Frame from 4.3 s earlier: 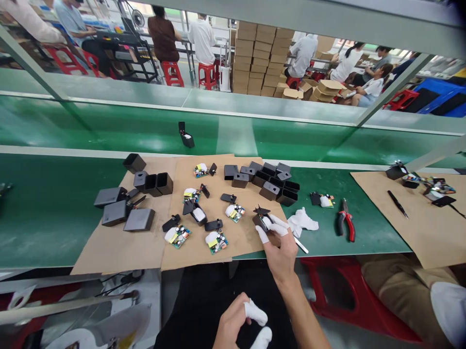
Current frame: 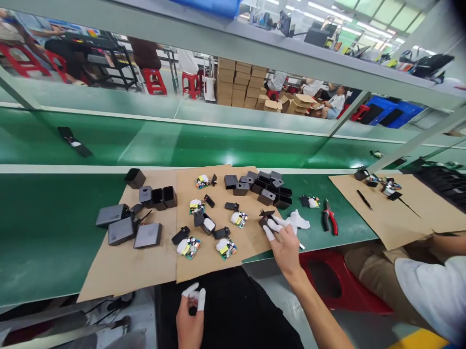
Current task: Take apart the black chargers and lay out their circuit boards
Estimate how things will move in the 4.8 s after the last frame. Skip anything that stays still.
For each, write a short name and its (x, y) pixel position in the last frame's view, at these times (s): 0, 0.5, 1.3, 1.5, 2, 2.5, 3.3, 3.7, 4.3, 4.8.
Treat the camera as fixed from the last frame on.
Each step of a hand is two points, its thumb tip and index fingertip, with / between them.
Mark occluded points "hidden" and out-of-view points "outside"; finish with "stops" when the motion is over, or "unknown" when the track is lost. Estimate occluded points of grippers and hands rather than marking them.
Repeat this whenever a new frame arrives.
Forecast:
black charger with loose plug cap: (267, 221) (264, 223) (266, 233) (274, 226) (270, 226) (270, 223) (265, 224) (269, 249) (270, 290) (271, 315)
left hand: (205, 291)/(198, 285) (203, 291)/(197, 287) (217, 325)/(215, 318) (223, 314)/(223, 307) (218, 304)/(216, 297) (217, 294)/(214, 293) (221, 296)/(221, 295) (273, 274)/(253, 236) (263, 254)/(265, 261) outside/(255, 296)
right hand: (271, 229)/(269, 222) (267, 230)/(269, 222) (275, 233)/(270, 224) (277, 233)/(279, 226) (274, 236)/(273, 229) (273, 236)/(274, 230) (264, 233)/(268, 233) (265, 261)/(285, 253) (273, 300)/(297, 276) (291, 336)/(294, 287)

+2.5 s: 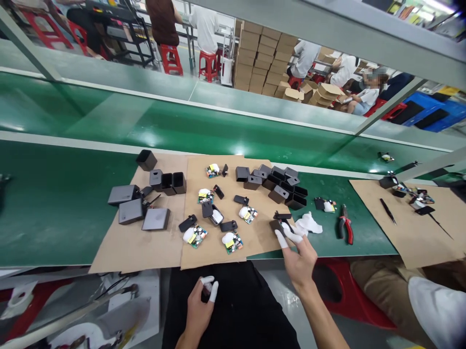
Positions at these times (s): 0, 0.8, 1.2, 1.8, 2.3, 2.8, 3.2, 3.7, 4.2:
black charger with loose plug cap: (280, 223) (275, 223) (279, 254) (283, 305) (284, 339) (275, 332) (273, 322) (276, 285) (276, 274)
left hand: (216, 283)/(214, 280) (221, 286)/(220, 284) (281, 281)/(264, 237) (280, 266)/(278, 271) outside/(268, 316) outside/(269, 309) (258, 342)/(272, 317) (284, 325)/(255, 267) (278, 301)/(268, 273)
right hand: (282, 237)/(284, 232) (273, 233)/(277, 233) (272, 264)/(299, 262) (282, 314)/(316, 296) outside/(313, 310) outside/(304, 306) outside/(287, 300) (285, 281)/(270, 260) (284, 270)/(262, 267)

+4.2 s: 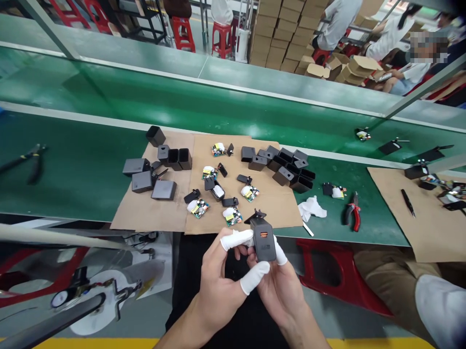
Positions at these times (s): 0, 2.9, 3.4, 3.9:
black charger with loose plug cap: (264, 240) (293, 203) (332, 203) (323, 192)
right hand: (272, 238)/(252, 235) (294, 206)/(291, 194) (337, 207)/(318, 194) (331, 194)/(311, 184)

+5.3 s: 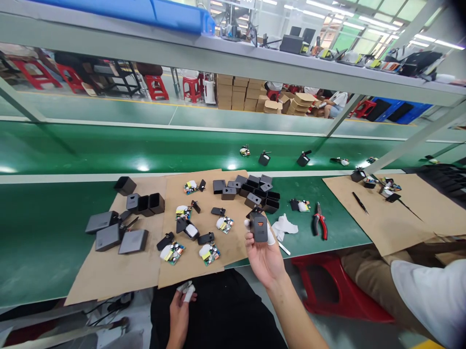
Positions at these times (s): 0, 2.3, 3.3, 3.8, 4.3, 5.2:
black charger with loose plug cap: (258, 227) (160, 157) stops
circuit board with white padding and black cap: (245, 151) (259, 201) (283, 230) (249, 256) (215, 270) (215, 265)
black charger shell: hidden hidden (228, 213) (214, 261) (204, 268) hidden
left hand: (192, 290)/(189, 287) (177, 298)/(169, 287) (232, 219)/(222, 208) (220, 261)/(196, 263) (219, 269)/(191, 269) unknown
right hand: (261, 225)/(257, 218) (262, 201)/(258, 192) (285, 242)/(279, 219) (258, 286)/(248, 232) (209, 315)/(228, 241) (209, 297)/(220, 254)

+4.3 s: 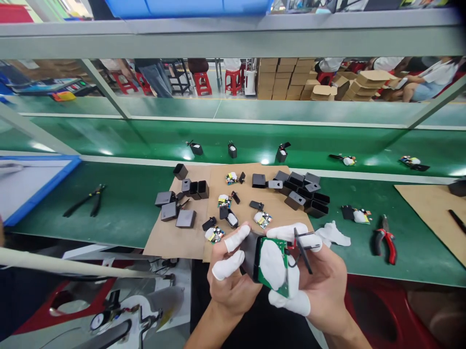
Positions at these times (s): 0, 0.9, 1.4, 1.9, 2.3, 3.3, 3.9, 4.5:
circuit board with white padding and black cap: (275, 265) (270, 259) (268, 256) (267, 253) (262, 246) hidden hidden (268, 244)
right hand: (264, 304)/(287, 239) (261, 286)/(274, 248) (259, 282)/(271, 241) (258, 277)/(271, 238) (257, 279)/(273, 229) (267, 251)/(262, 232) (263, 262)/(263, 227) (262, 261)/(268, 228)

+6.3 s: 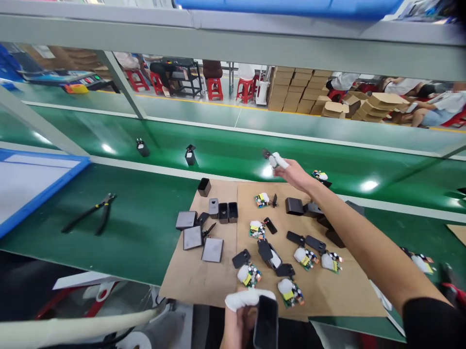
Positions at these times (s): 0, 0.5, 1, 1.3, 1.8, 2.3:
black charger shell: (314, 340) outside outside outside stops
circuit board with white padding and black cap: (275, 160) (331, 348) outside outside outside outside
right hand: (271, 159)/(269, 169) outside outside outside outside outside

